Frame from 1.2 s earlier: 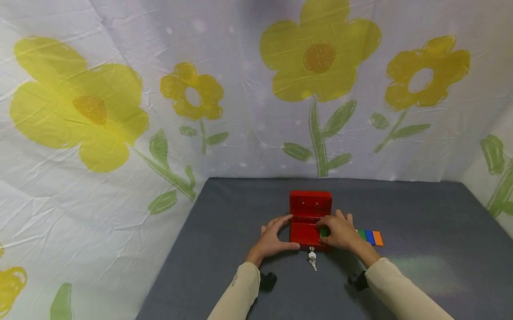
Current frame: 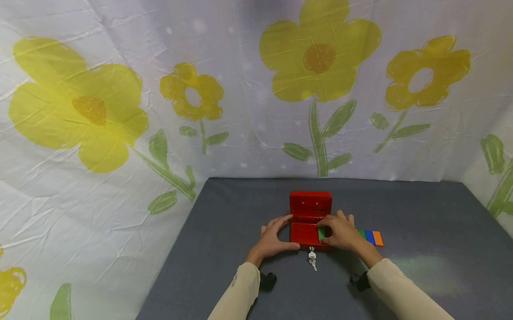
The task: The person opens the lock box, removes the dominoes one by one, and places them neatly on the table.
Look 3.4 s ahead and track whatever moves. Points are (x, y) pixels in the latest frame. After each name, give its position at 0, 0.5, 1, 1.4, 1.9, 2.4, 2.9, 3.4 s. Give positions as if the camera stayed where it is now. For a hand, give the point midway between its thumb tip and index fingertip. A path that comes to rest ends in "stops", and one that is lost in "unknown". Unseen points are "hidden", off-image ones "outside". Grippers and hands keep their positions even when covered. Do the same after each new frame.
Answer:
green domino: (321, 234) (321, 232) (322, 230) (327, 230) (334, 229) (350, 231) (374, 235) (386, 238)
right hand: (313, 233) (313, 231) (315, 228) (318, 228) (325, 228) (341, 230) (364, 233) (378, 236)

